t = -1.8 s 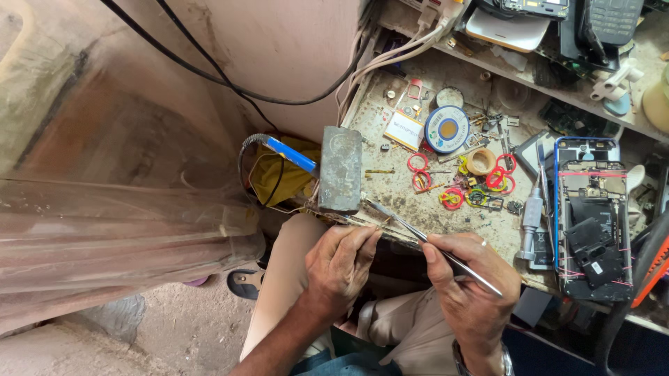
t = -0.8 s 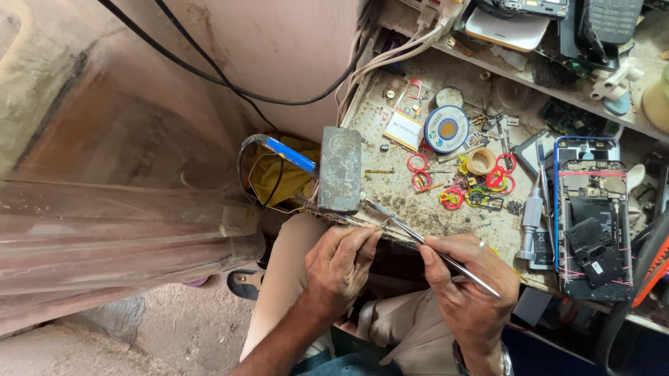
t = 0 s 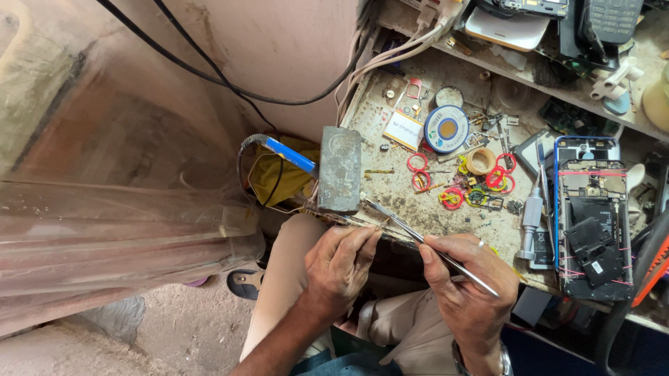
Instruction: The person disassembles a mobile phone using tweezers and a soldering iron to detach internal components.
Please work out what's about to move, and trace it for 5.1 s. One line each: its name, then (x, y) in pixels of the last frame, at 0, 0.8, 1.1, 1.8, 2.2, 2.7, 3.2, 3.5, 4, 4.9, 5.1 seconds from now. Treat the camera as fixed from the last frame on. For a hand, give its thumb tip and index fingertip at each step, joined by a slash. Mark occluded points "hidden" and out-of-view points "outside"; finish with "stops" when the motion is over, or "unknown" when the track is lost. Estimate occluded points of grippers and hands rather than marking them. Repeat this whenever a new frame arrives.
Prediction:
metal tweezers: (442, 256) (445, 257) (454, 258) (488, 280) (517, 291) (509, 291) (493, 290) stops
small gold flex cable: (384, 223) (384, 224) (384, 225) (391, 243) (408, 241) (421, 244) stops
left hand: (379, 235)/(372, 228) (379, 235)/(372, 228) (377, 235)/(370, 228) (381, 251)/(375, 247) (397, 247)/(394, 241) (413, 251)/(407, 245) (414, 255)/(410, 245) stops
right hand: (423, 246)/(434, 238) (427, 246)/(436, 240) (440, 247)/(446, 242) (473, 268)/(478, 258) (499, 277)/(508, 267) (490, 277)/(500, 273) (473, 278)/(484, 273) stops

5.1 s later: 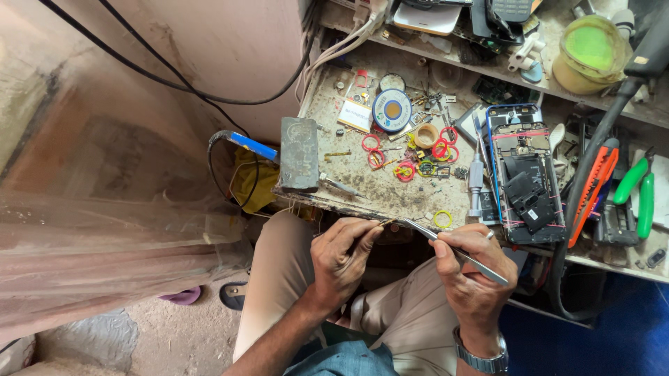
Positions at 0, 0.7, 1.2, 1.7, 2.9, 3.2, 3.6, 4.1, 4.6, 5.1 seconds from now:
metal tweezers: (454, 250) (462, 252) (462, 251) (460, 249) (432, 248) (431, 249) (436, 249) (433, 248) (432, 248) (443, 246)
left hand: (380, 231)/(375, 223) (379, 230)/(376, 222) (379, 231)/(375, 222) (379, 230)/(375, 221) (369, 228)/(363, 222) stops
right hand: (437, 240)/(444, 234) (446, 242)/(451, 236) (445, 241)/(451, 235) (444, 240)/(450, 234) (413, 238)/(422, 233) (412, 239)/(420, 234) (417, 238)/(425, 235) (414, 239)/(422, 235) (413, 237)/(421, 234) (424, 236)/(431, 230)

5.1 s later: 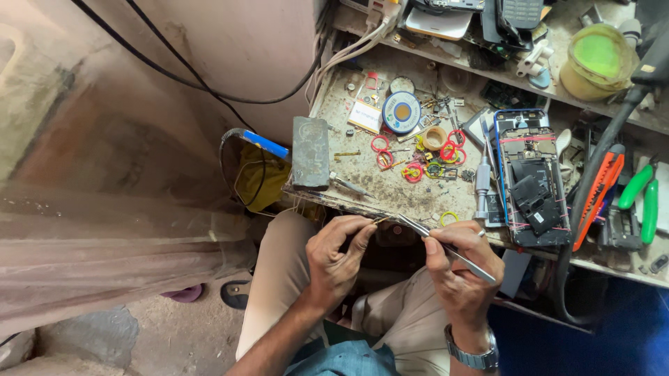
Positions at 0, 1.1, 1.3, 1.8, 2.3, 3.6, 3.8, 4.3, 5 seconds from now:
metal tweezers: (447, 249) (464, 176) (467, 164) stops
small gold flex cable: (380, 220) (284, 247) (266, 249) (254, 241) (250, 225) (313, 202) stops
blue soldering iron: (279, 150) (279, 150) (279, 150) (279, 150) (276, 177) (404, 265) (401, 261) (391, 259) (389, 258)
grey rectangular block: (310, 153) (310, 153) (310, 153) (320, 120) (348, 114) stops
left hand: (373, 229)/(368, 221) (274, 258)/(274, 249) (255, 259)/(256, 252) (245, 250)/(246, 244) (237, 236)/(239, 229) (309, 209)/(300, 203) (307, 210)/(298, 203) (307, 211)/(300, 204) (309, 214)/(303, 206)
right hand: (430, 238)/(436, 232) (402, 147)/(422, 128) (313, 161)/(352, 133) (320, 134)/(351, 111) (295, 184)/(304, 170) (393, 256)/(406, 240) (395, 258)/(404, 241) (385, 256)/(393, 240) (382, 255)/(391, 240)

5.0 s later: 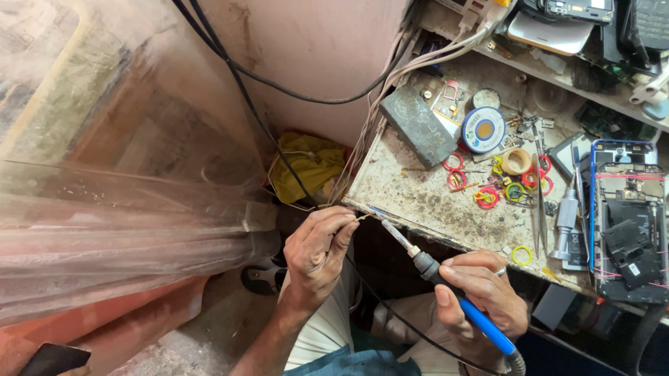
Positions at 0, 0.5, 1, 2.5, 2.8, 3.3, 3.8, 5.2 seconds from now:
small gold flex cable: (365, 216) (366, 217) (365, 217) (359, 217) (339, 209) (402, 170) stops
blue soldering iron: (456, 296) (456, 297) (458, 297) (460, 303) (527, 307) (516, 292) (512, 294) (570, 325)
left hand: (357, 226)/(352, 217) (357, 226)/(351, 217) (357, 225)/(351, 217) (352, 227)/(346, 218) (333, 216)/(328, 208) (390, 175)/(391, 163) (377, 182)/(367, 173) (425, 200)/(421, 197)
right hand: (435, 283)/(447, 269) (433, 284)/(445, 269) (435, 286)/(448, 271) (442, 294)/(453, 277) (510, 301)/(523, 280) (495, 291)/(507, 274) (491, 296)/(503, 279) (540, 319)/(545, 293)

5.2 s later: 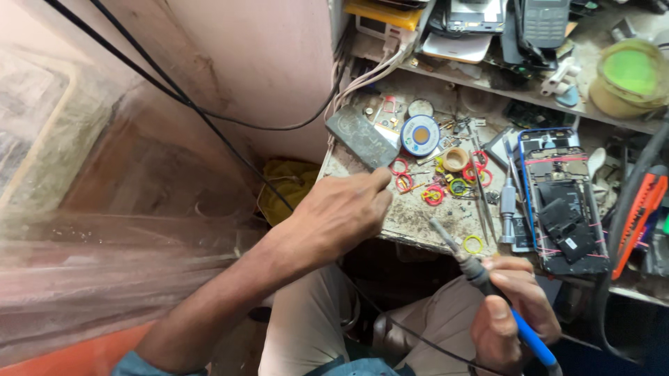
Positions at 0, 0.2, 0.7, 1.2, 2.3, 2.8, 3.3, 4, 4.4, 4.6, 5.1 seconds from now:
blue soldering iron: (503, 303) (547, 326) (499, 329) (297, 305) hidden hidden hidden hidden hidden hidden hidden
left hand: (378, 205)/(374, 203) (413, 163)/(409, 163) (367, 356)/(367, 340) (337, 367)/(294, 305) outside outside (416, 30)/(407, 19) (388, 54)/(383, 36) (334, 124)/(329, 97) (294, 203)/(288, 174) (295, 300)/(295, 281)
right hand: (493, 303)/(499, 279) (544, 321)/(549, 298) (466, 300)/(491, 282) (321, 312)/(319, 280) unknown

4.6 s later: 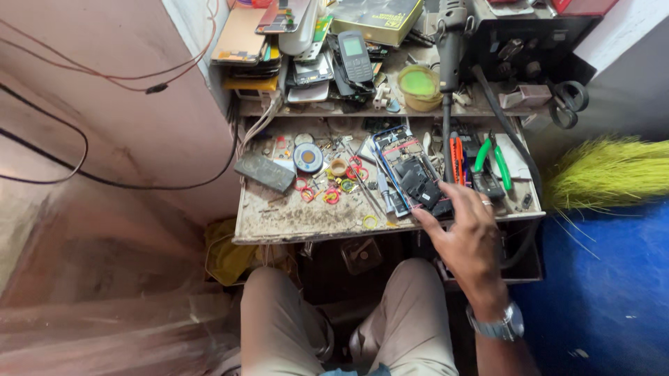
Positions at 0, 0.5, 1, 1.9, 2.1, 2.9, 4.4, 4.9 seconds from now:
opened phone with pink rubber bands: (414, 175) (414, 175) (414, 175) (414, 164) (419, 162) (368, 285) (348, 288) (348, 296)
black plastic board cover: (421, 187) (421, 192) (367, 167) (365, 176) stops
left hand: (221, 242)/(210, 223) (264, 340)/(258, 323) (296, 345)/(292, 325) (296, 342)/(294, 323) (295, 341)/(294, 321) (371, 290)/(373, 272) (346, 280)/(347, 265) (351, 299)/(364, 272)
right hand: (418, 212)/(444, 182) (407, 203)/(435, 183) (356, 180)/(386, 163) (401, 192)/(440, 152) (405, 190)/(444, 149) (363, 318)/(388, 268) (373, 331)/(374, 313) (365, 329)/(362, 317)

